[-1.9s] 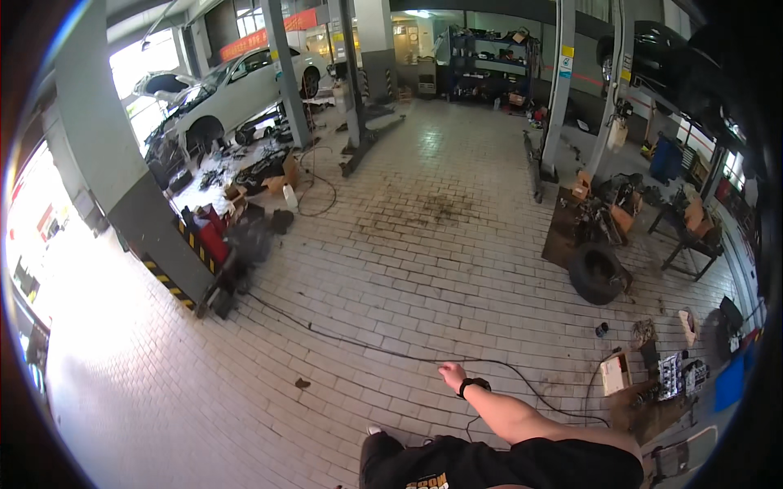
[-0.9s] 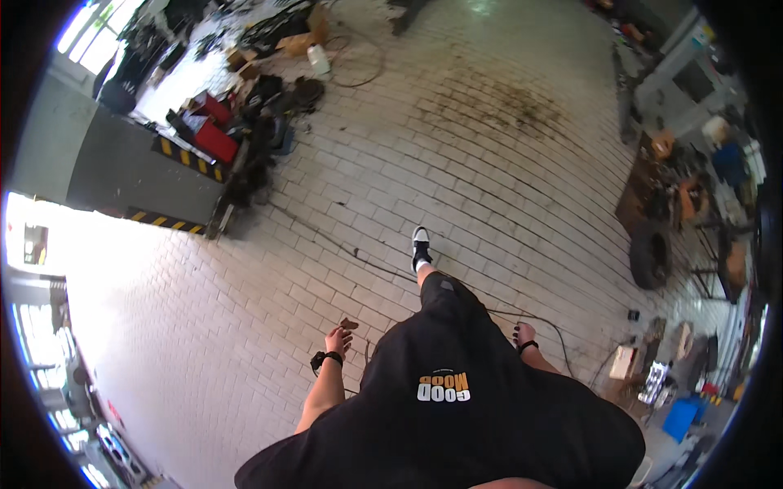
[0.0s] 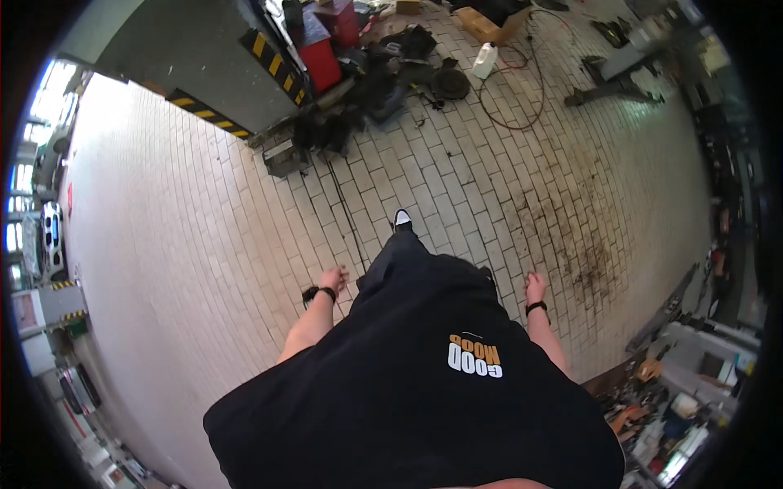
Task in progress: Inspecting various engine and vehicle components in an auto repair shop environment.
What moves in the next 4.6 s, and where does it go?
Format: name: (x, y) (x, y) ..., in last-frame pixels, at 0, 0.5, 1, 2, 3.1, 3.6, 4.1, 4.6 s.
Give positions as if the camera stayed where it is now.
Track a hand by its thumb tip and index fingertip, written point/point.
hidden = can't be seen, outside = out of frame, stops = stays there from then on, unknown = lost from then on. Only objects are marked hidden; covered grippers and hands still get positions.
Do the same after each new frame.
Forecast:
left hand: (342, 265)/(346, 265) (333, 186)/(338, 187) (330, 181)/(334, 182) (327, 90)/(330, 92) (353, 257)/(355, 256) (334, 312)/(335, 308) (290, 310)/(291, 308) (195, 275)/(197, 273)
right hand: (532, 272)/(530, 270) (543, 204)/(541, 204) (503, 109)/(500, 111) (513, 110)/(511, 112) (436, 83)/(434, 85) (349, 93)/(350, 94) (265, 139)/(266, 142) (221, 140)/(222, 142)

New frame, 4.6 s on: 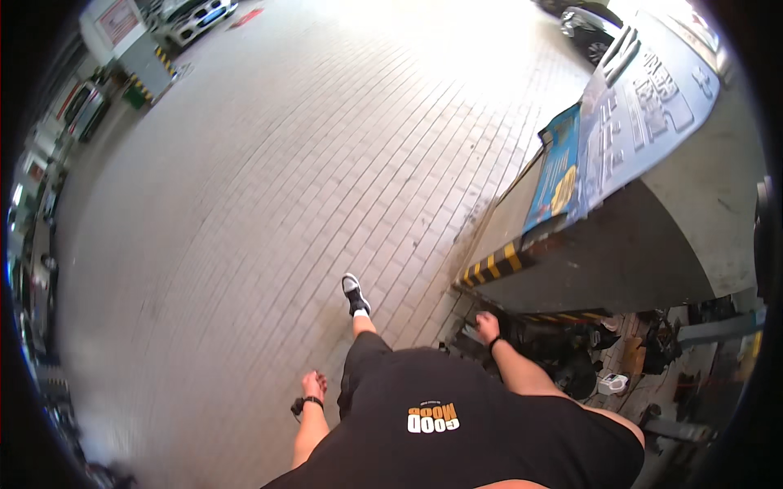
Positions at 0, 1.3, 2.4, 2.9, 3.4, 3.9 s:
left hand: (313, 371)/(316, 369) (344, 121)/(347, 124) (454, 60)/(454, 65) (497, 62)/(498, 66) (556, 72)/(556, 75) (573, 81)/(572, 84)
right hand: (478, 317)/(476, 317) (475, 134)/(475, 137) (497, 135)/(494, 134) (564, 103)/(563, 104) (538, 123)/(537, 123) (573, 143)/(572, 141)

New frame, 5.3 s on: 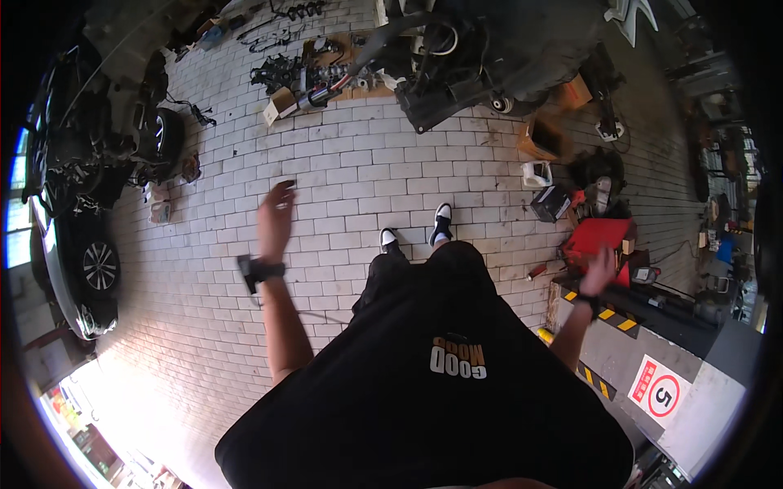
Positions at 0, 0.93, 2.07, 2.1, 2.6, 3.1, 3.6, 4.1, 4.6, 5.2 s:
thin black cable with small plug: hidden hidden (512, 106) (516, 106) (535, 99) (516, 106) (516, 108) (513, 112) (501, 113) hidden
thick wiring loom with large black connector: (333, 87) (333, 87) (333, 87) (333, 87) (333, 87) (333, 87) (333, 87) (333, 87) (333, 87) (318, 95)
left hand: (291, 194)/(290, 183) (430, 124)/(435, 124) (443, 86)/(456, 79) (440, 87)/(454, 80) (436, 88)/(450, 80) (435, 88)/(450, 81) (428, 108)/(435, 108) (377, 112)/(376, 107) (382, 111)/(380, 101) (284, 119)/(305, 109)
right hand: (601, 249)/(603, 242) (503, 98)/(487, 78) (514, 113)/(517, 108) (520, 113)/(522, 108) (539, 107)/(543, 101) (522, 113)/(526, 109) (523, 119)/(525, 114) (519, 121)/(519, 115) (507, 121)/(507, 116) (501, 120)/(501, 109)

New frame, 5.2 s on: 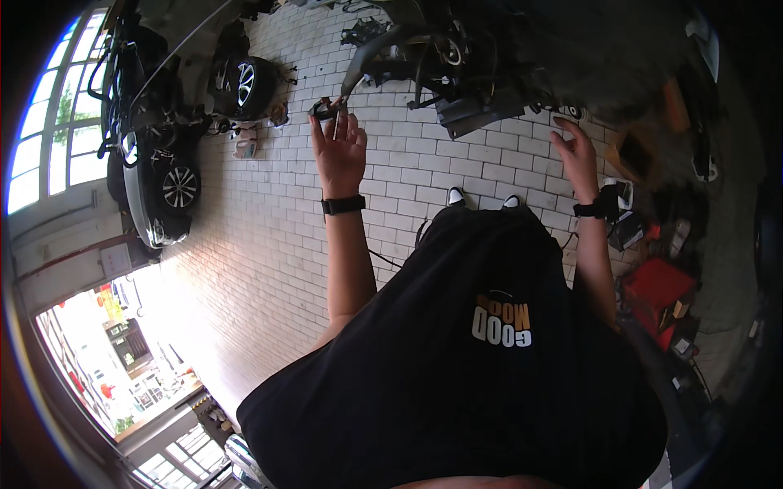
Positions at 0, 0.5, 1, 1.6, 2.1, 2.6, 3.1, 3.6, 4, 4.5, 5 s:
thick wiring loom with large black connector: (334, 104) (325, 110) (332, 114) (344, 97) (357, 93) (394, 104) (401, 102) hidden hidden hidden hidden
left hand: (312, 120)/(334, 109) (295, 133)/(323, 118) (302, 128)/(340, 114) (284, 140)/(316, 125) (276, 139)/(301, 128) (286, 137)/(312, 127) (265, 180)/(270, 182) (238, 225)/(244, 226) (227, 231)/(231, 231) (219, 233)/(224, 227) (199, 212)/(205, 206)
right hand: (553, 135)/(557, 121) (567, 132)/(562, 122) (371, 129)/(376, 114) (362, 91)/(357, 105) (363, 85)/(351, 103) (378, 112)/(384, 121) (374, 172)/(373, 163) (335, 148)/(335, 149) (266, 160)/(269, 161) (208, 168)/(212, 166) (192, 140)/(193, 136)

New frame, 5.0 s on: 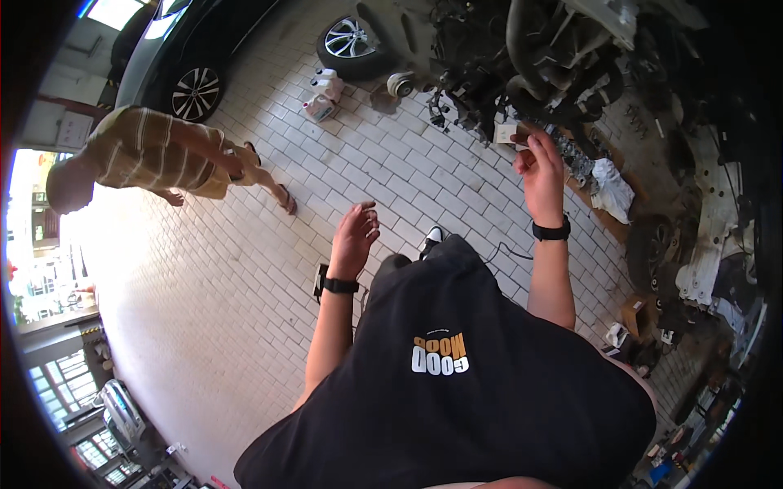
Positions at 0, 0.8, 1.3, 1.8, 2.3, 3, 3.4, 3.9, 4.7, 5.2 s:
grey branched wiring harness with plugs: (440, 110) (440, 110) (401, 104) (356, 101) (362, 113) (376, 120) (367, 118) (359, 109) (353, 107) (352, 101)
left hand: (358, 209)/(373, 204) (350, 109)/(362, 111) (303, 101)/(313, 103) (342, 116)/(352, 108) (344, 118)/(348, 117) (341, 115)/(344, 115) (335, 113)/(339, 113) (337, 113)/(340, 113) (342, 114)/(341, 119) (340, 107)/(340, 110)
right hand: (536, 138)/(525, 125) (440, 123)/(450, 120) (406, 111)/(406, 117) (355, 113)/(351, 114) (374, 129)/(376, 129) (424, 131)/(439, 126) (375, 135)/(383, 133) (367, 138)/(367, 140) (360, 116)/(357, 115) (350, 112)/(351, 109)

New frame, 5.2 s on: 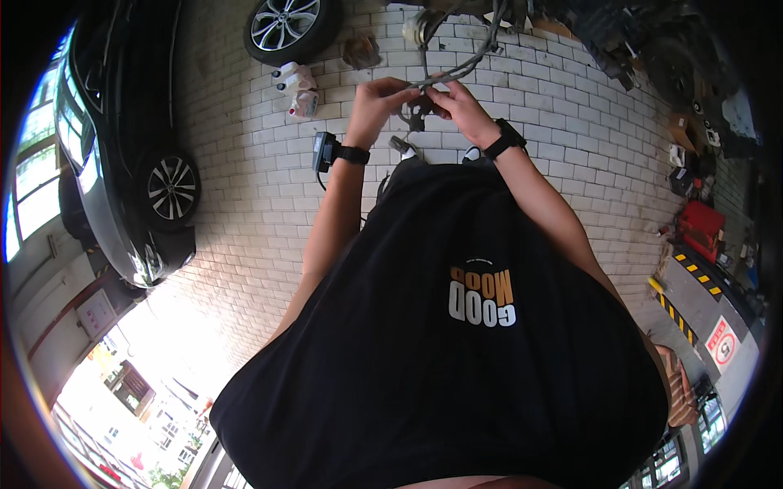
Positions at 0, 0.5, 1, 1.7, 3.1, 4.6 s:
grey branched wiring harness with plugs: (436, 79) (428, 79) (425, 80) (423, 78) (426, 78) (470, 45)
left hand: (416, 92)/(413, 96) (408, 93)/(406, 98) (406, 97)/(401, 104) (395, 97)/(387, 101) (399, 93)/(396, 94) (349, 38)/(354, 31)
right hand: (431, 93)/(425, 88) (428, 86)/(422, 82) (422, 90)/(417, 82) (422, 85)/(419, 78) (422, 92)/(416, 91) (625, 234)/(628, 225)

